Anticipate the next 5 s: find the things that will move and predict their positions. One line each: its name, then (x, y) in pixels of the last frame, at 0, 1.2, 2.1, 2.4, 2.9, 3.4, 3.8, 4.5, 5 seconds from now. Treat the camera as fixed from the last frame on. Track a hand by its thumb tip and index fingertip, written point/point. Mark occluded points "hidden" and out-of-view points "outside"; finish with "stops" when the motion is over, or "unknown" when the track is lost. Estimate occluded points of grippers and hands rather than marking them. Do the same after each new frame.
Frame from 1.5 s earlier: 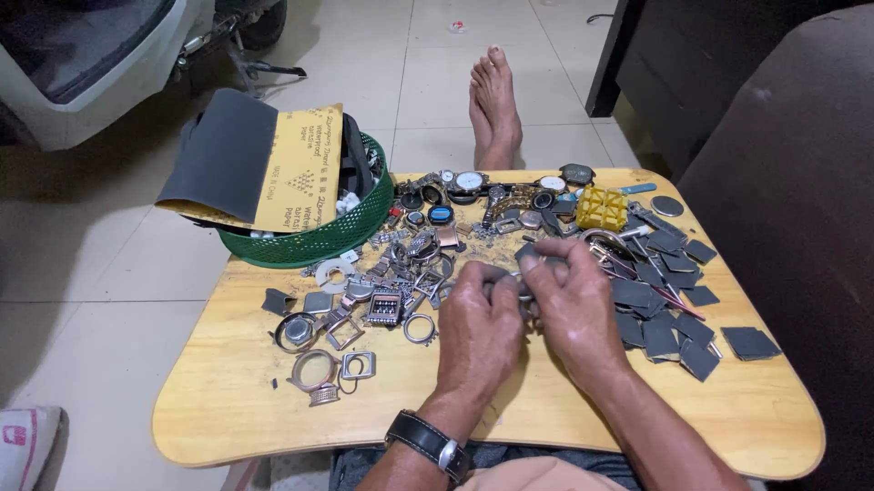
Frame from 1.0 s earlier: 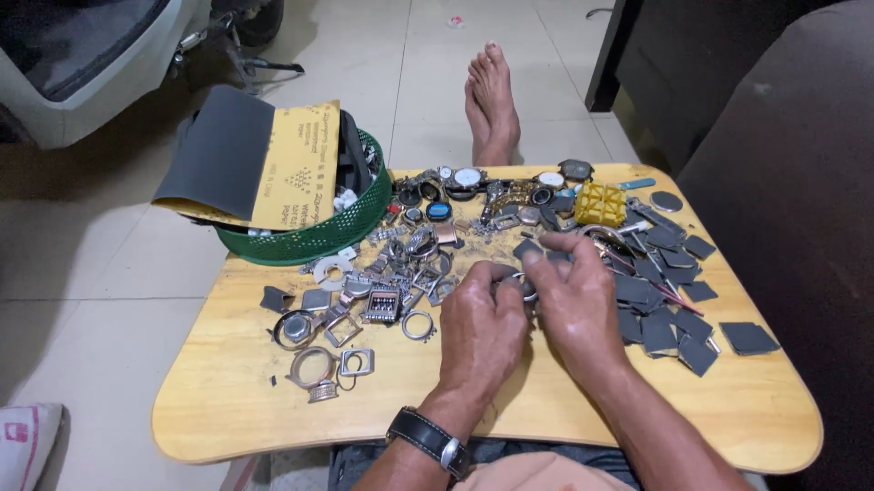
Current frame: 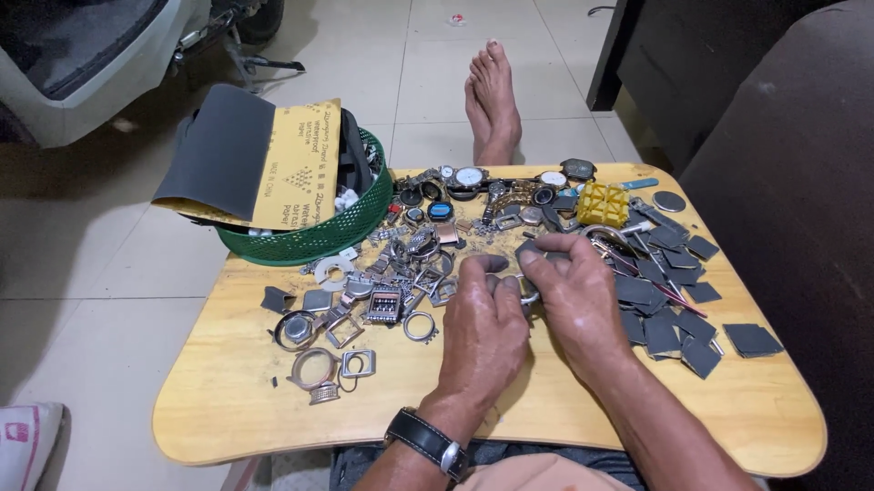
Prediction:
small folded gray sandpaper piece: (493, 284) (496, 286) (495, 285) (513, 286) hidden hidden hidden hidden (503, 290)
left hand: (502, 283)/(500, 261) (508, 286)/(510, 271) (504, 280)/(507, 264) (515, 287)/(526, 275) (504, 282)/(518, 278) (512, 286)/(524, 281) (504, 283)/(516, 279) (504, 284)/(519, 277) (517, 289)/(525, 286)

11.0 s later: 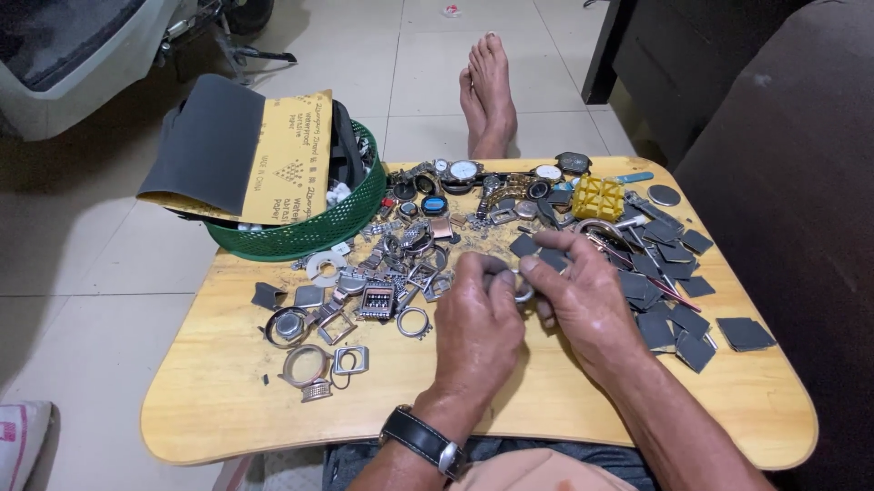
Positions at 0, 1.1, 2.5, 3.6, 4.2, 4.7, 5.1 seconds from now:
right hand: (521, 261)/(536, 238) (529, 252)/(540, 237) (523, 262)/(530, 245) (527, 261)/(534, 243) (522, 265)/(530, 245) (535, 247)/(541, 235) (531, 259)/(539, 244)

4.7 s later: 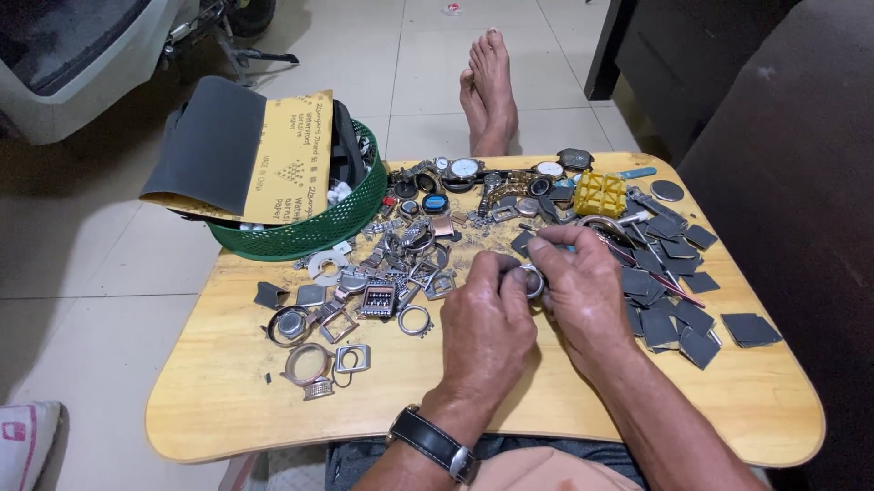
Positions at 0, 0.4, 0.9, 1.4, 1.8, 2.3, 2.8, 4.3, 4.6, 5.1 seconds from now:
left hand: (510, 272)/(519, 267) (496, 269)/(505, 263) (503, 274)/(513, 270) (507, 276)/(518, 274) (505, 276)/(516, 271) (509, 278)/(518, 273) (505, 277)/(516, 275) (496, 268)/(497, 253) (496, 268)/(488, 245) (508, 270)/(507, 255)
right hand: (535, 243)/(542, 231) (531, 254)/(539, 240) (525, 248)/(526, 247) (529, 246)/(540, 231) (525, 254)/(535, 238) (531, 246)/(539, 235) (529, 253)/(537, 235) (532, 257)/(540, 238) (523, 265)/(534, 241) (532, 250)/(538, 235)

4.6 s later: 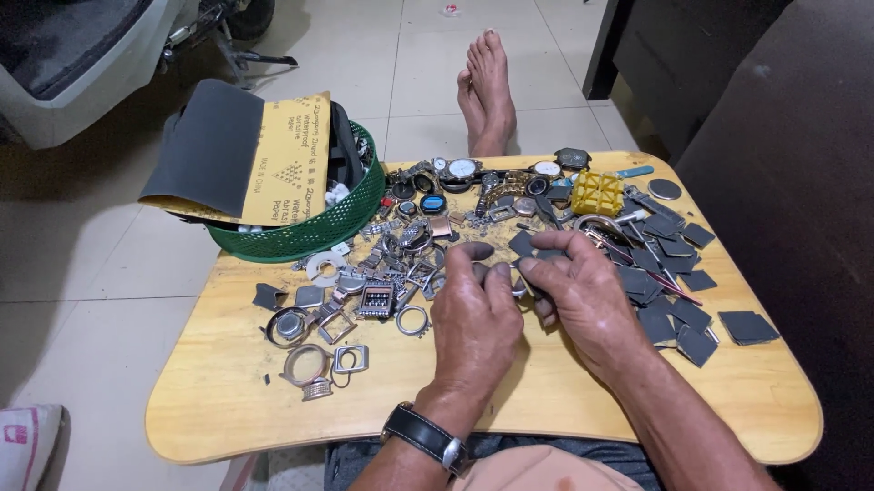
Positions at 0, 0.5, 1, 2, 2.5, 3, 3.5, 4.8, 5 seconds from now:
small folded gray sandpaper piece: (481, 273) (497, 276) (480, 274) (495, 281) (502, 284) (485, 278) (493, 274) (493, 274) (486, 272)
left hand: (496, 269)/(487, 246) (507, 270)/(506, 256) (491, 267)/(488, 252) (503, 278)/(513, 267) (507, 280)/(516, 268) (496, 273)/(504, 265) (510, 273)/(502, 251) (505, 275)/(497, 250) (498, 273)/(488, 246)
right hand: (522, 266)/(533, 242) (531, 251)/(537, 236) (528, 264)/(533, 243) (528, 255)/(536, 235) (531, 248)/(542, 233) (528, 260)/(541, 238) (524, 255)/(532, 241) (530, 251)/(542, 236) (523, 267)/(535, 245)

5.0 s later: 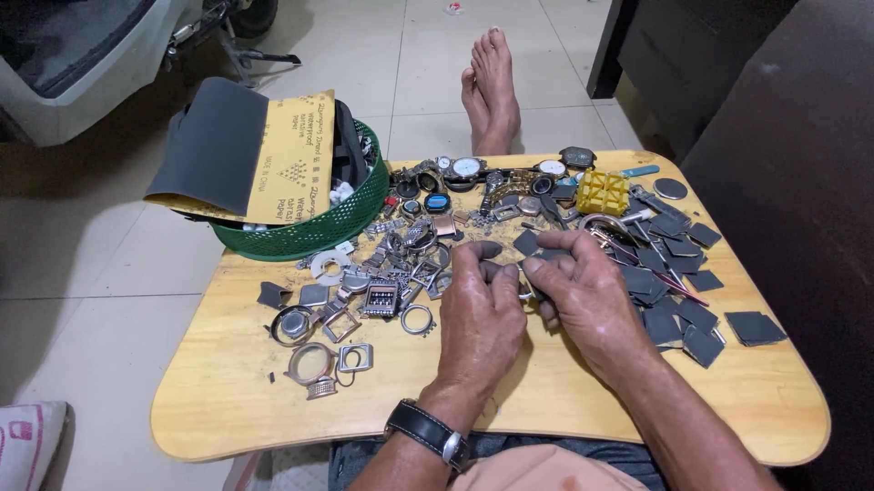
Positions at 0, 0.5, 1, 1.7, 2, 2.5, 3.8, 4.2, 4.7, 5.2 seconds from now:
round silver watch case: (524, 284) (531, 270) (532, 278) (547, 291) (541, 290) (540, 290) (519, 279) stops
small folded gray sandpaper piece: (490, 270) (501, 274) (498, 273) (513, 274) (513, 276) (510, 275) (494, 274) stops
left hand: (502, 270)/(492, 243) (513, 274)/(505, 251) (507, 280)/(500, 247) (518, 282)/(503, 236) (517, 286)/(507, 243) (515, 285)/(508, 245) (497, 272)/(509, 253) (495, 268)/(503, 261) (515, 271)/(518, 266) (513, 271)/(518, 273)
right hand: (527, 265)/(540, 243) (550, 247)/(560, 232) (540, 254)/(552, 234) (536, 255)/(548, 232) (537, 255)/(550, 234) (534, 255)/(545, 239) (516, 263)/(531, 236) (528, 259)/(538, 236) (539, 251)/(543, 231) (537, 259)/(540, 239)

